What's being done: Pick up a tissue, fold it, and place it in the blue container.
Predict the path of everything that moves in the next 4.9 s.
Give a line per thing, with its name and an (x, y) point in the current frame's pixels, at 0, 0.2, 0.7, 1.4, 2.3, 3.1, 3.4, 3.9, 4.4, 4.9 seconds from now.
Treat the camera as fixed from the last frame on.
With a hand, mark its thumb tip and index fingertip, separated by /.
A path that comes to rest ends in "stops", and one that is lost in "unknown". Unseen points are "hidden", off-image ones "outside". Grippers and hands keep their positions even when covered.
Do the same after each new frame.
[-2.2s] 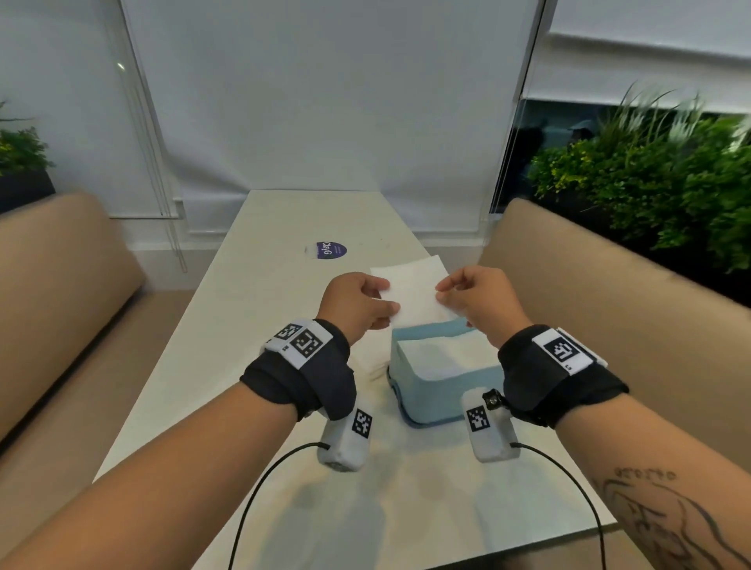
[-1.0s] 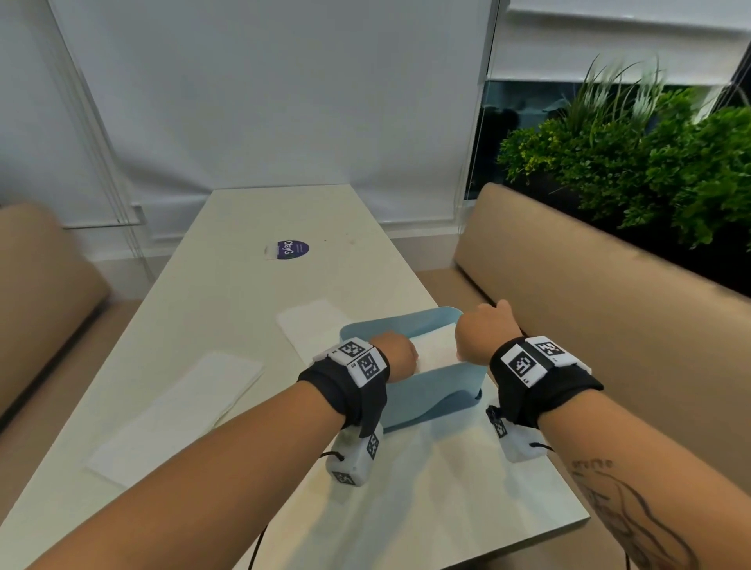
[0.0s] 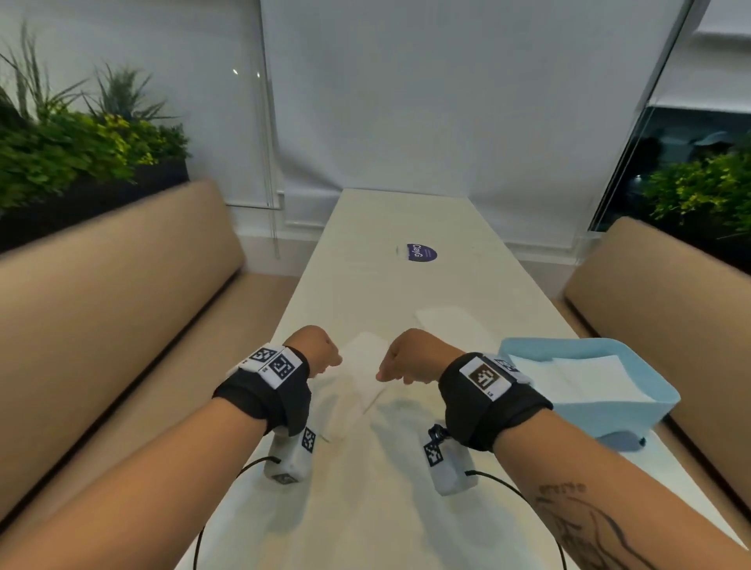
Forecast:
white paper tissue: (356, 376) (356, 376) (339, 385) (343, 383) (349, 387) (375, 348) (377, 352) (375, 345) stops
left hand: (337, 357)/(330, 357) (323, 372)/(308, 367) (318, 369)/(317, 360) (320, 362)/(314, 367) (351, 353)/(348, 358) (321, 324)/(325, 334) (327, 329)/(324, 333) (358, 351)/(354, 354) (356, 347)/(360, 342) (343, 336)/(344, 339)
right hand: (378, 375)/(389, 373) (352, 387)/(360, 379) (350, 395)/(358, 387) (360, 390)/(362, 383) (364, 354)/(362, 344) (390, 312)/(394, 325) (393, 314)/(394, 323) (396, 306)/(395, 316) (377, 342)/(376, 328) (390, 332)/(387, 332)

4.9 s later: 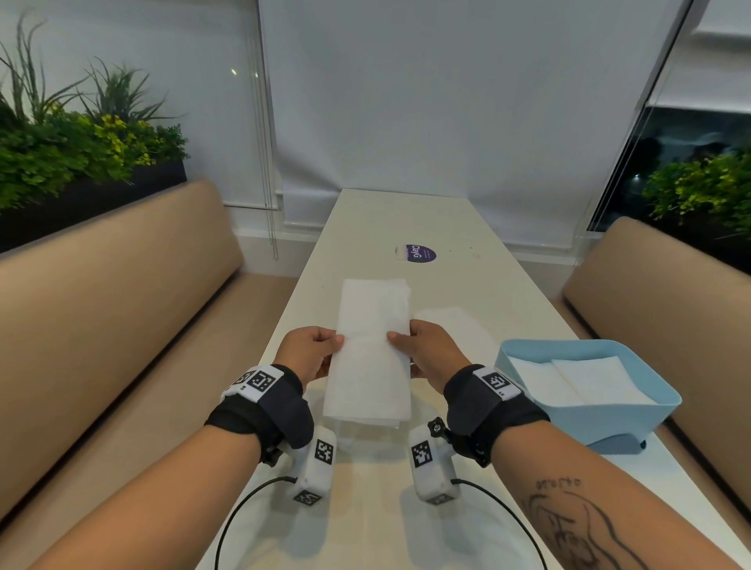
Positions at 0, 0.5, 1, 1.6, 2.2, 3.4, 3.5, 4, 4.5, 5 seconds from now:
white paper tissue: (370, 350) (371, 366) (372, 367) (379, 373) (383, 383) (532, 326) (554, 339) (568, 382) stops
left hand: (341, 338)/(343, 341) (333, 341)/(344, 334) (359, 345)/(346, 323) (373, 350)/(366, 321) (370, 335)/(372, 335) (489, 320)/(475, 308) (512, 334)/(512, 328) (523, 368)/(518, 367) (516, 353)/(511, 357) (352, 355)/(330, 363)
right hand: (389, 335)/(385, 334) (401, 345)/(386, 338) (418, 351)/(387, 343) (384, 333)/(389, 340) (369, 339)/(376, 344) (528, 316)/(553, 308) (548, 330)/(569, 330) (566, 392)/(563, 385) (540, 369)/(559, 378) (401, 367)/(411, 359)

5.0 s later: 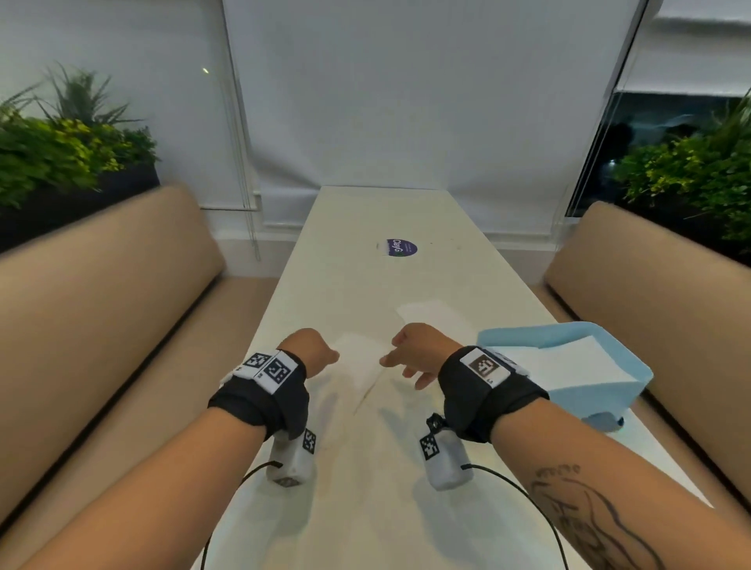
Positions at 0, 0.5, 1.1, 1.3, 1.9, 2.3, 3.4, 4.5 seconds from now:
white paper tissue: (349, 376) (324, 389) (329, 389) (331, 388) (339, 382) (335, 364) (345, 363) (359, 377)
left hand: (333, 353)/(312, 362) (303, 376)/(300, 376) (315, 388)/(311, 380) (322, 384)/(315, 379) (318, 370)/(310, 377) (322, 351)/(323, 348) (328, 342)/(338, 346) (348, 348)/(353, 349)
right hand: (382, 362)/(393, 353) (347, 387)/(350, 377) (356, 386)/(357, 363) (362, 374)/(360, 355) (367, 353)/(365, 335) (364, 338)/(369, 320) (369, 353)/(357, 343) (368, 337)/(375, 349)

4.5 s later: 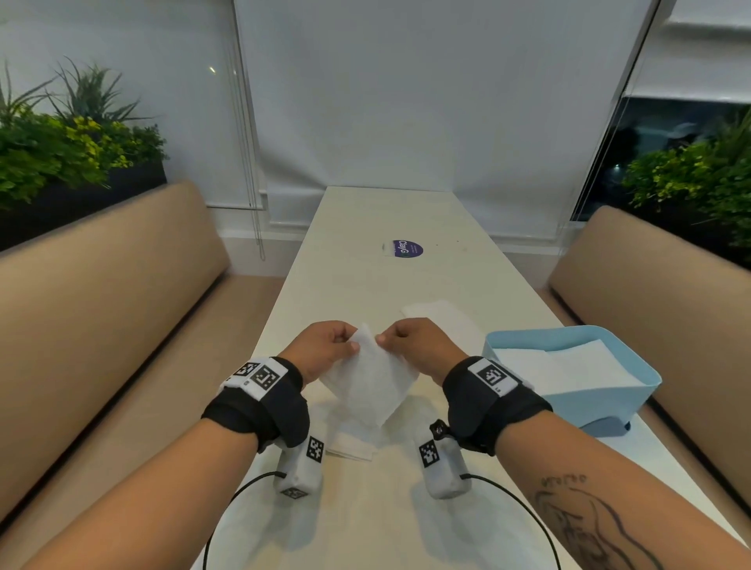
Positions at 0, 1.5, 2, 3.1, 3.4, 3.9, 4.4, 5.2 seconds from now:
white paper tissue: (371, 376) (620, 344) (610, 365) (578, 366) stops
stack of white tissues: (353, 433) (353, 433) (353, 433) (353, 433) (353, 433) (353, 433) (353, 433) (350, 410)
left hand: (356, 348)/(362, 349) (560, 338)/(559, 319) (552, 362)/(564, 371) (517, 325)/(533, 328) (393, 323)/(407, 324) (321, 375)/(319, 381) (324, 380)/(328, 379) (338, 373)/(329, 363)
right hand: (376, 337)/(384, 349) (615, 333)/(606, 322) (621, 359)/(603, 353) (574, 348)/(582, 358) (451, 335)/(457, 342) (373, 375)/(384, 373) (368, 396)/(376, 383) (364, 399)/(372, 386)

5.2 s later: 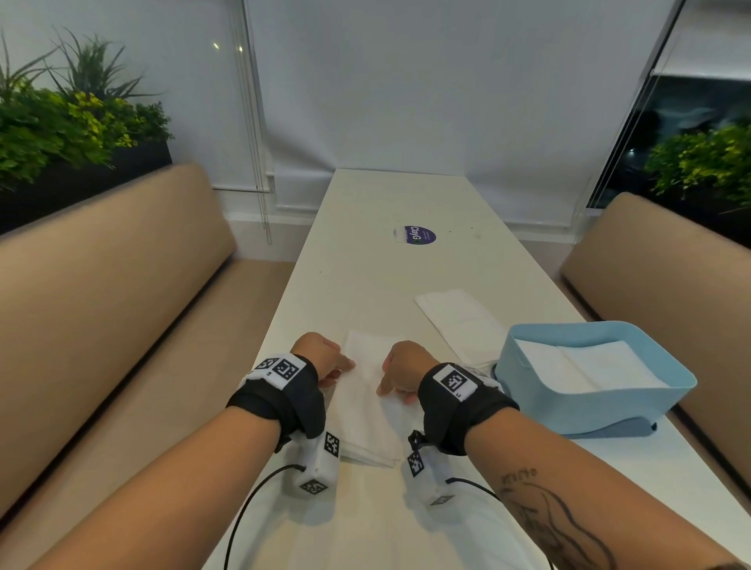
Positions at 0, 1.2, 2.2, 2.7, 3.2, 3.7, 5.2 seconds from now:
white paper tissue: (366, 396) (375, 335) (377, 342) (363, 358) (361, 365) (365, 377) (377, 389)
stack of white tissues: (366, 405) (373, 357) (374, 363) (363, 373) (361, 377) (365, 386) (377, 403)
left hand: (351, 365)/(342, 354) (362, 304)/(368, 310) (346, 317)/(348, 330) (331, 318)/(338, 328) (329, 319)/(332, 334) (339, 327)/(341, 341) (374, 345)/(359, 363)
right hand: (378, 392)/(386, 379) (399, 301)/(388, 313) (396, 314)/(387, 317) (403, 331)/(395, 330) (407, 339)/(397, 346) (411, 345)/(403, 350) (411, 347)/(402, 354)

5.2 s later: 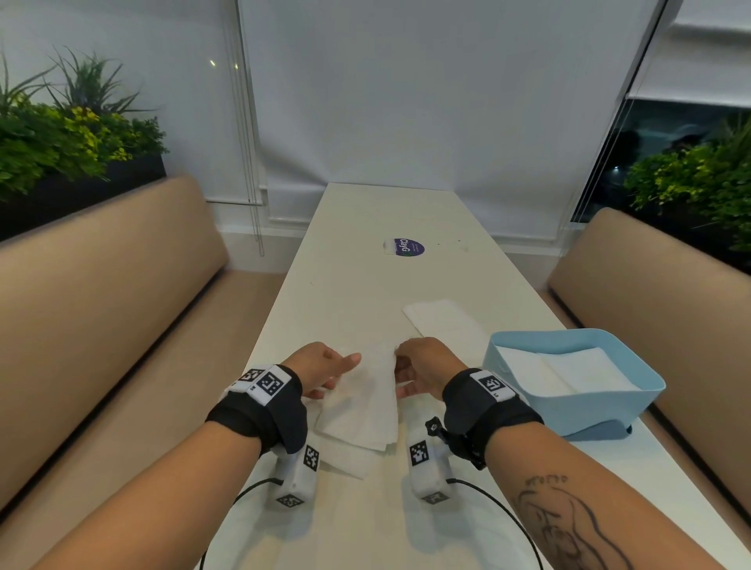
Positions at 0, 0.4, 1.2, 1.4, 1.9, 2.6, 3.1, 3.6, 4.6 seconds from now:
white paper tissue: (364, 395) (372, 358) (355, 352) (359, 353) (363, 341) (365, 343) (369, 325) (368, 344) (478, 320)
stack of white tissues: (361, 405) (364, 412) (370, 413) (367, 419) (364, 429) (364, 429) (364, 429) (364, 429) hidden
left hand: (361, 352)/(346, 370) (381, 340)/(370, 355) (305, 328)/(296, 340) (314, 325)/(312, 335) (341, 300)/(335, 307) (357, 323)/(356, 342) (350, 316)/(355, 315) (344, 335)/(352, 328) (449, 302)/(450, 288)
right hand: (397, 354)/(387, 360) (379, 338)/(378, 347) (424, 369)/(420, 379) (417, 357)/(421, 355) (391, 342)/(424, 313) (368, 320)/(372, 315) (390, 311)/(393, 322) (400, 339)/(393, 333) (502, 316)/(500, 305)

